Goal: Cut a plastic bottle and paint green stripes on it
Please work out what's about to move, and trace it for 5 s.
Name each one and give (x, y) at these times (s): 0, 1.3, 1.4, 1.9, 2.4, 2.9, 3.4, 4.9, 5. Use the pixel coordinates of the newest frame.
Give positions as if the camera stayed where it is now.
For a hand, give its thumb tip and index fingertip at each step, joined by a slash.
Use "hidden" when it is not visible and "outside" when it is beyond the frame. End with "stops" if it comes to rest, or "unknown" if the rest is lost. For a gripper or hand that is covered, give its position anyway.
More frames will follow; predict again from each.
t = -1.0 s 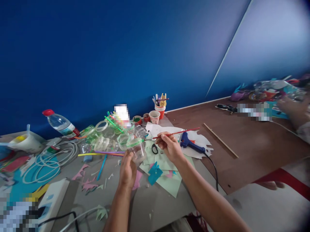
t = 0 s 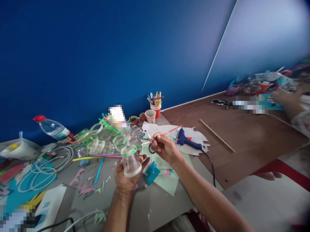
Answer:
clear cut bottle piece with green stripes: (131, 161) (133, 155) (132, 155) (130, 150) (130, 152) (130, 155) (127, 154) (122, 151) (122, 150)
red paintbrush: (161, 136) (164, 134) (165, 133) (163, 136) (159, 142) (159, 142) (160, 142) (164, 139) (163, 138)
left hand: (123, 159)/(134, 152) (125, 155)/(130, 151) (125, 154)/(130, 151) (135, 154)/(125, 148) unknown
right hand: (157, 136)/(154, 138) (155, 135)/(153, 137) (156, 134)/(155, 136) (153, 138)/(151, 139) (148, 145)/(146, 145) (148, 145)/(145, 145) (148, 145)/(146, 145) (151, 140)/(149, 141) (152, 139)/(150, 141)

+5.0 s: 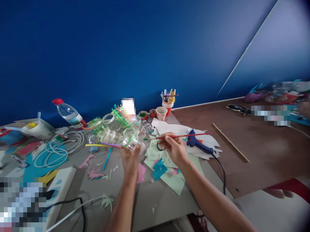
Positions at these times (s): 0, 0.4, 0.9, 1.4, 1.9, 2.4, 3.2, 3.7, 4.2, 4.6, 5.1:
clear cut bottle piece with green stripes: (132, 142) (135, 142) (137, 141) (137, 139) (138, 141) stops
left hand: (138, 144)/(131, 143) (136, 143)/(132, 140) (138, 144)/(137, 140) (136, 143)/(138, 140) (139, 143)/(139, 139) (140, 144)/(139, 140) (141, 144)/(142, 140) (139, 144)/(143, 141) (137, 145)/(140, 144) (134, 144)/(139, 140) (134, 144)/(139, 140)

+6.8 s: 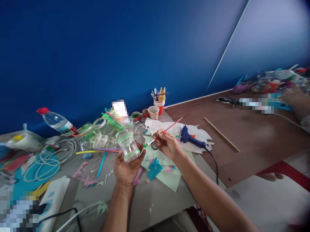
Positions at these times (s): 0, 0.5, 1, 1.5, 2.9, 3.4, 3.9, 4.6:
clear cut bottle piece with green stripes: (128, 145) (131, 145) (130, 146) (130, 147) (130, 146) (135, 147) (138, 148) (143, 149)
red paintbrush: (163, 133) (164, 134) (164, 134) (169, 133) (180, 146) (169, 162) (169, 162) (176, 149)
left hand: (122, 150)/(131, 142) (132, 146)/(130, 144) (133, 146)/(130, 144) (133, 146)/(129, 145) (133, 146)/(130, 144) (143, 150)/(132, 145) (147, 152)/(136, 143) (145, 153)/(143, 142)
right hand: (159, 135)/(160, 136) (151, 141)/(150, 142) (151, 143)/(150, 143) (153, 141)/(151, 142) (157, 135)/(152, 133) (145, 147)/(144, 140) (146, 148)/(143, 140) (149, 141)/(146, 140)

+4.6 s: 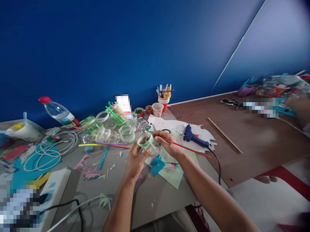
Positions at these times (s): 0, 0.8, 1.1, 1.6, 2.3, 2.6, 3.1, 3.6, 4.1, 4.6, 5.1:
clear cut bottle piece with green stripes: (148, 144) (136, 141) (136, 141) (135, 140) (138, 141) (137, 141) (140, 141) (135, 138) (135, 142) (136, 142) (135, 139)
red paintbrush: (182, 146) (172, 132) (170, 135) (174, 131) (175, 126) (177, 125) (184, 128) (189, 141) (185, 127) (181, 129) (183, 131)
left hand: (150, 149)/(147, 138) (140, 142)/(136, 138) (139, 141)/(136, 140) (138, 141)/(135, 138) (139, 143)/(137, 138) (138, 143)/(138, 138) (142, 143)/(141, 138) (137, 141)/(135, 137) (126, 145)/(134, 137) (130, 146)/(136, 138) (133, 141)/(133, 137)
right hand: (154, 137)/(150, 136) (158, 138)/(155, 143) (154, 142)/(150, 146) (158, 137)/(155, 142) (163, 130)/(161, 134) (166, 128)/(164, 132) (164, 133)/(161, 136) (161, 142)/(156, 145) (170, 129)/(167, 132) (166, 133)/(163, 137) (163, 136)/(159, 140)

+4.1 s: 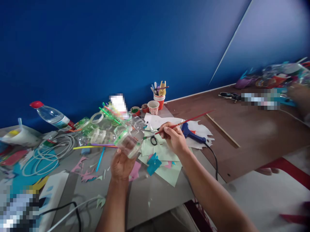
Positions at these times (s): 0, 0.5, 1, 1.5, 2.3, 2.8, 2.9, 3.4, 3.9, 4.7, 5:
red paintbrush: (178, 124) (174, 127) (176, 129) (171, 129) (171, 126) (168, 129) (167, 128) (168, 126) (176, 120) (140, 97) (138, 97)
left hand: (119, 146)/(128, 137) (123, 147)/(130, 138) (127, 142)/(127, 138) (129, 141)/(129, 137) (125, 144)/(130, 138) (125, 145)/(131, 138) (125, 145)/(130, 138) (123, 144)/(127, 138) (127, 144)/(129, 140) (130, 144)/(133, 140) (131, 145)/(134, 141)
right hand: (163, 128)/(160, 131) (159, 132)/(156, 136) (156, 135)/(153, 140) (155, 134)/(153, 139) (161, 128)/(158, 133) (159, 130)/(156, 135) (158, 131)/(155, 135) (161, 127)/(159, 130) (160, 120)/(159, 121) (135, 102)/(133, 105) (133, 103)/(132, 105)

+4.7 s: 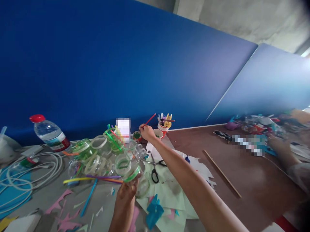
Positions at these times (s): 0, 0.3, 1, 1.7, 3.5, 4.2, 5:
clear cut bottle piece with green stripes: (137, 180) (139, 182) (139, 183) (140, 184) (133, 174) (132, 175) (135, 177)
red paintbrush: (147, 123) (145, 123) (142, 123) (141, 122) (179, 171) (177, 175) (180, 166)
right hand: (141, 128)/(138, 129) (139, 128)/(136, 130) (138, 129)/(136, 131) (138, 129)/(135, 131) (166, 175)/(163, 180) (161, 180)/(157, 186) (169, 169)/(165, 173)

